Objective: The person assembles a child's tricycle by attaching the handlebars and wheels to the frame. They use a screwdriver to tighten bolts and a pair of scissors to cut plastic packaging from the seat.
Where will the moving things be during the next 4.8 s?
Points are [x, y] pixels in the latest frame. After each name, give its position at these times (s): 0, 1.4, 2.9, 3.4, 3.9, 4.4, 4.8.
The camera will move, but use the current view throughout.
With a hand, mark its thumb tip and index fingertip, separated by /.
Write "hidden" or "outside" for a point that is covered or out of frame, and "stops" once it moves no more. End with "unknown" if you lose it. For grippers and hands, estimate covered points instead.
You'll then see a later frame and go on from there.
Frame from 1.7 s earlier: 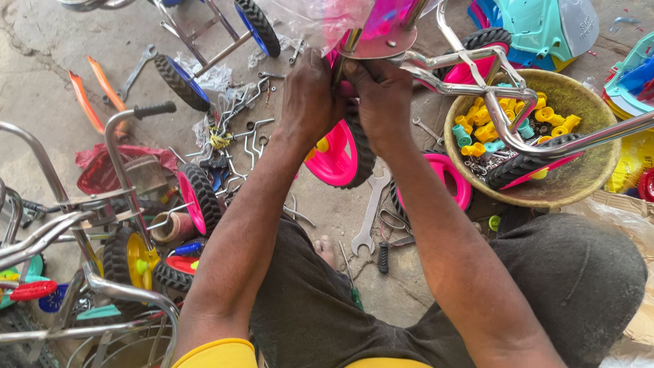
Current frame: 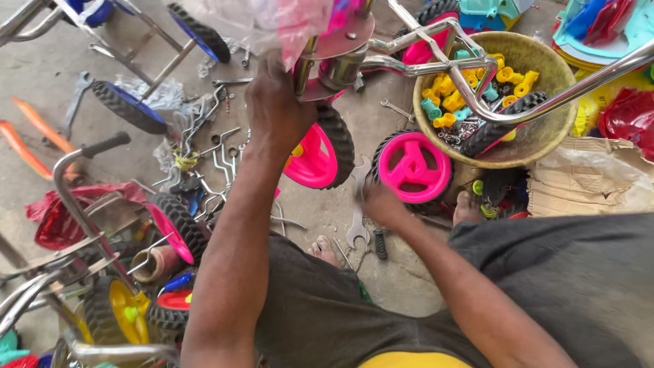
pink tricycle with chrome frame: [342, 56] [332, 62] stops
red screwdriver: hidden [400, 226] [378, 216] [375, 220] [379, 152] [380, 147] [381, 146]
left hand: [317, 88]/[285, 61] [311, 90]/[290, 80] [308, 94]/[298, 85] [307, 94]/[294, 82] [307, 96]/[291, 76] [305, 99]/[290, 76] [305, 101]/[290, 80]
right hand: [368, 202]/[367, 197] [428, 230]/[430, 221] [354, 228]/[348, 216] [380, 222]/[382, 214] [401, 189]/[403, 153] [398, 186]/[404, 147] [398, 187]/[405, 147]

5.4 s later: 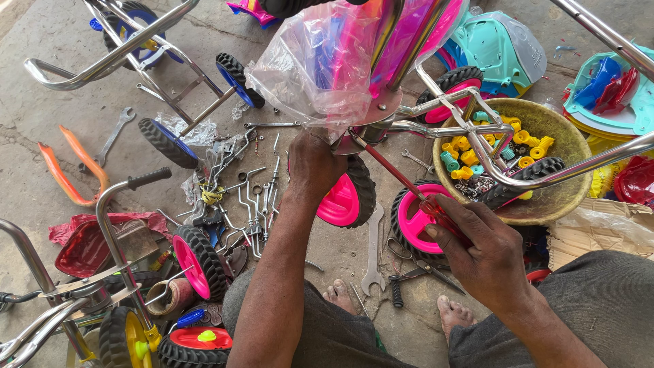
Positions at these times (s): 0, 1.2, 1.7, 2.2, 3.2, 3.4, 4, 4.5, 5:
red screwdriver: [417, 193] [419, 191] [433, 178] [415, 196] [412, 186] [405, 185] [419, 174] [423, 172] [406, 181]
left hand: [348, 142]/[338, 117] [348, 138]/[339, 113] [350, 141]/[339, 118] [346, 137]/[330, 131] [346, 140]/[335, 119] [336, 123]/[331, 131] [347, 106]/[343, 102] [347, 106]/[338, 99] [340, 101]/[331, 96]
right hand: [429, 233]/[439, 196] [433, 229]/[441, 194] [453, 210]/[455, 183] [440, 222]/[443, 196] [431, 222]/[435, 189] [427, 223]/[430, 192] [427, 211]/[437, 184] [437, 185]/[447, 173] [426, 212]/[420, 192]

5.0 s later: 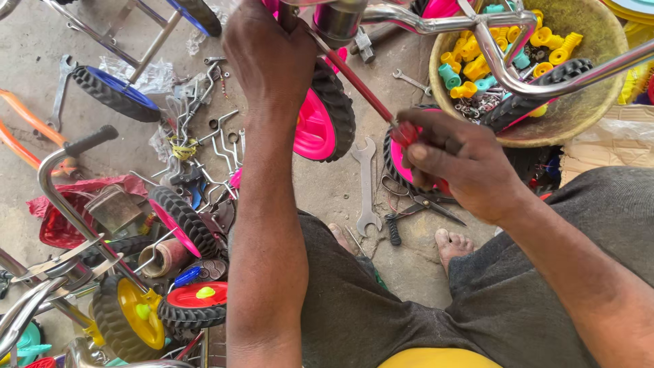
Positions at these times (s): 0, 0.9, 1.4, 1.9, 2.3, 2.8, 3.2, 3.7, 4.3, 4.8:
pink tricycle with chrome frame: [339, 18] [319, 4] [317, 17] [404, 24] [412, 29] [433, 27] [340, 134] [344, 36] outside outside
red screwdriver: [388, 118] [331, 69] [343, 78] [352, 89] [360, 82] [362, 96] [359, 106] [451, 185] outside [391, 67]
left hand: [288, 20]/[273, 14] [300, 29]/[283, 31] [305, 34]/[277, 28] [313, 27]/[305, 29] [321, 21]/[310, 24] [317, 33]/[310, 25] [322, 37]/[315, 38] [306, 44]/[302, 36] [355, 28]/[303, 24] [314, 75]/[254, 44]
right hand: [415, 156]/[407, 129] [301, 22]/[302, 56] [310, 56]/[320, 65] [321, 15]/[327, 51] [320, 25]/[327, 43] [323, 32]/[339, 49] [329, 36]/[343, 51] [423, 210]/[430, 165] [371, 7]/outside outside

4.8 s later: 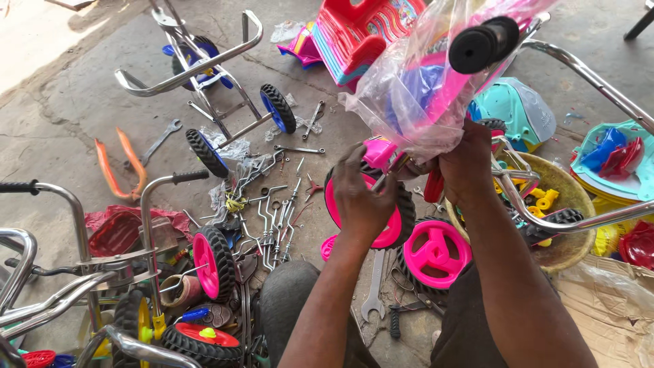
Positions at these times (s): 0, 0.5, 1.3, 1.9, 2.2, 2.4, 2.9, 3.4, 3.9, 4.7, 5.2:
pink tricycle with chrome frame: [434, 128] [423, 135] [407, 135] [414, 141] [418, 134] [415, 134] [408, 138] [408, 135] [393, 146] [358, 172] [356, 172]
red screwdriver: [437, 179] [421, 181] [421, 139] [425, 166] [414, 160] [414, 158] [419, 198] [455, 192] [479, 188] [445, 201] [408, 259]
left hand: [390, 170]/[365, 144] [391, 172]/[371, 151] [386, 165]/[365, 148] [397, 153]/[383, 139] [388, 152]/[380, 137] [392, 151]/[379, 140] [396, 150]/[377, 135] [388, 145]/[365, 124] [371, 155]/[363, 150] [348, 190]/[335, 198] [337, 199]/[337, 212]
right hand: [427, 128]/[423, 130] [413, 137]/[409, 132] [401, 131]/[395, 141] [407, 177]/[404, 175] [402, 160]/[403, 163] [400, 157]/[399, 167] [417, 172]/[416, 173] [435, 178]/[432, 174] [442, 178]/[439, 177] [415, 204]/[414, 205] [388, 251]/[387, 251]

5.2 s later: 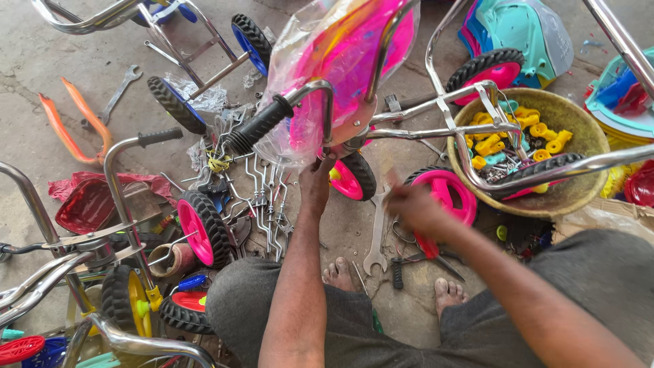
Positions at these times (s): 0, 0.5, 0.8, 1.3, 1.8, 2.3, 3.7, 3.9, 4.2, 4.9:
pink tricycle with chrome frame: [349, 123] [357, 125] [352, 128] [395, 113] [479, 62] [549, 66] [554, 78] [551, 90] [544, 86] [537, 88]
red screwdriver: [417, 225] [370, 249] [355, 269] [355, 269] [355, 269] hidden hidden hidden hidden hidden
large metal scissors: [429, 257] [429, 257] [429, 257] [429, 257] [450, 263] outside outside outside outside outside
left hand: [330, 154]/[330, 168] [342, 154]/[337, 153] [345, 159]/[339, 150] [384, 151]/[377, 134] [444, 115]/[434, 122] [508, 131]/[485, 130] [571, 139]/[566, 132] [580, 142]/[564, 130] [584, 149]/[564, 125] [593, 145]/[570, 128]
right hand: [388, 207]/[387, 207] [356, 246]/[360, 242] [412, 255]/[415, 245] [432, 261]/[434, 251] [472, 267]/[473, 265] [591, 103]/[578, 100] [623, 103]/[604, 118] [646, 128]/[616, 138] [614, 226]/[617, 216] [611, 211]/[608, 197]

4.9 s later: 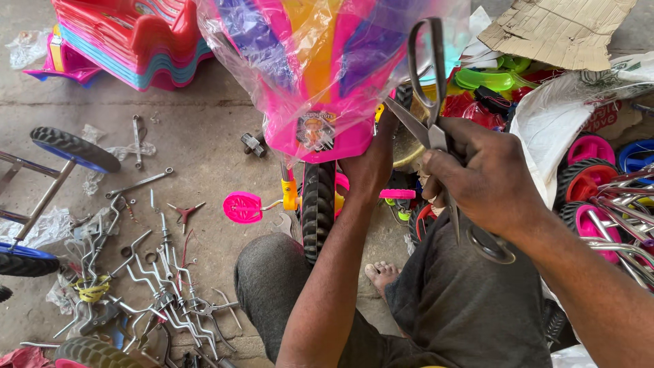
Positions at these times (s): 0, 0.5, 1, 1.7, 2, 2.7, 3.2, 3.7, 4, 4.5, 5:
pink tricycle with chrome frame: [332, 87] [333, 95] [331, 96] [334, 94] [335, 78] [340, 67] [327, 73] [317, 75] [320, 72] [322, 73] [329, 72]
large metal scissors: [437, 138] [428, 134] [445, 142] [520, 178] [510, 174] [412, 113] [373, 80] [366, 81] [370, 77] [366, 82] [361, 95]
left hand: [393, 111]/[375, 104] [387, 108]/[370, 103] [391, 112]/[379, 109] [387, 116]/[381, 114] [393, 112]/[383, 106] [403, 113]/[389, 101] [396, 102]/[383, 86] [378, 94]/[384, 84] [381, 92]/[389, 88] [387, 94]/[393, 87] [402, 99]/[390, 87]
right hand: [428, 157]/[422, 146] [418, 148]/[416, 150] [438, 145]/[436, 135] [529, 179]/[522, 179] [506, 189]/[492, 167] [450, 130]/[409, 92] [417, 81]/[406, 76] [405, 80]/[413, 64] [408, 81]/[412, 57] [398, 86]/[409, 62] [425, 100]/[418, 70]

